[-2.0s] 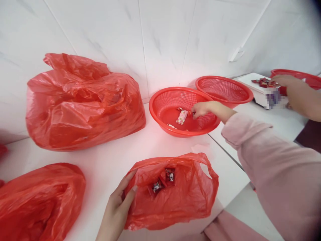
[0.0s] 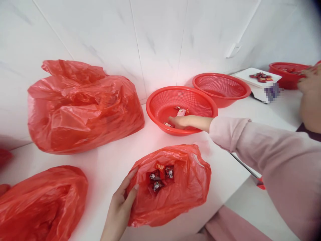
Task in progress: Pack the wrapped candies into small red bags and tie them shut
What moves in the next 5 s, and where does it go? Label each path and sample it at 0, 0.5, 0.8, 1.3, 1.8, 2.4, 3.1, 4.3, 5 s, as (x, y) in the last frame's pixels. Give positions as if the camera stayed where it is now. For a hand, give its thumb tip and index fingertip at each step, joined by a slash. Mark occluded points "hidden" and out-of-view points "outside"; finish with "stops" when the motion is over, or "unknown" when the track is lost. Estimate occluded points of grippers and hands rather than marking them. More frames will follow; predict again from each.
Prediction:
red and white candy packet with hearts: (168, 125) (166, 123) (166, 121) (164, 116) (156, 173) (162, 180) (162, 177) stops
dark red and orange wrapped candies: (183, 110) (183, 110) (183, 110) (183, 110) (183, 110) (183, 110) (183, 110) (187, 114) (167, 164)

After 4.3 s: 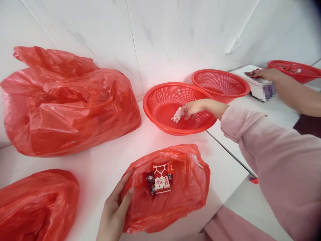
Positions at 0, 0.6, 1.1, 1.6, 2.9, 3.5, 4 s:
small red plastic bag: (166, 189) (167, 194) (166, 187) (167, 188) (160, 211) (160, 208) (162, 187)
dark red and orange wrapped candies: (185, 112) (165, 166) (162, 161) stops
pink and white candy packet: (178, 115) (178, 115) (178, 115) (177, 116) (139, 184) (136, 182) (155, 197)
left hand: (132, 184)/(130, 170) (134, 188)/(132, 171) (134, 188)/(132, 171) (132, 187)/(130, 171) (131, 192)/(139, 181) (142, 195)/(145, 188) (124, 199)/(123, 172)
right hand: (182, 120)/(180, 117) (171, 170)/(164, 172) (179, 114)/(171, 109) (176, 118)/(179, 115) (156, 187)/(143, 202) (144, 193)/(147, 192) (168, 192)/(169, 196)

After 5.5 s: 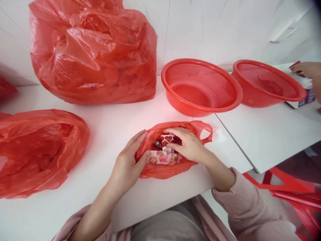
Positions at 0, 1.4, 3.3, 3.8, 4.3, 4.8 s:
small red plastic bag: (170, 153) (171, 145) (124, 136) (148, 147) (143, 139) (147, 148)
left hand: (148, 150)/(148, 132) (141, 149)/(137, 125) unknown

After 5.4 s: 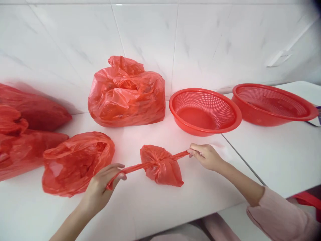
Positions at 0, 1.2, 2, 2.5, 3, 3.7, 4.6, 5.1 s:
small red plastic bag: (161, 166) (162, 172) (158, 172) (154, 177) (158, 176) (156, 173) (156, 173) (153, 170)
left hand: (124, 176)/(125, 180) (157, 150)/(164, 148) (152, 158)/(156, 155) (154, 163)/(156, 157) (138, 165)/(138, 159) (145, 179)/(140, 189) (149, 173)/(147, 160) (136, 175)/(145, 168)
right hand: (190, 150)/(193, 158) (165, 141)/(170, 135) (160, 154)/(156, 149) (161, 159)/(159, 161) (168, 159)/(157, 153) (165, 153)/(167, 156) (155, 164)/(154, 160) (156, 162)/(164, 163)

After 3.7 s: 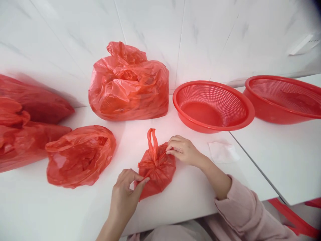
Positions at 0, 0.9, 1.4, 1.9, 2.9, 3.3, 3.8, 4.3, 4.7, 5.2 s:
left hand: (145, 176)/(140, 185) (149, 169)/(148, 156) (136, 172)/(146, 165) (138, 166)/(146, 164) (141, 168)/(149, 166) (142, 167)/(150, 166) (144, 168)/(151, 167) stops
right hand: (167, 150)/(168, 154) (156, 161)/(155, 157) (157, 159)/(165, 160) (157, 154)/(165, 160) (155, 158)/(164, 162) (155, 159)/(163, 163) (155, 161)/(162, 164) (154, 162)/(162, 166) stops

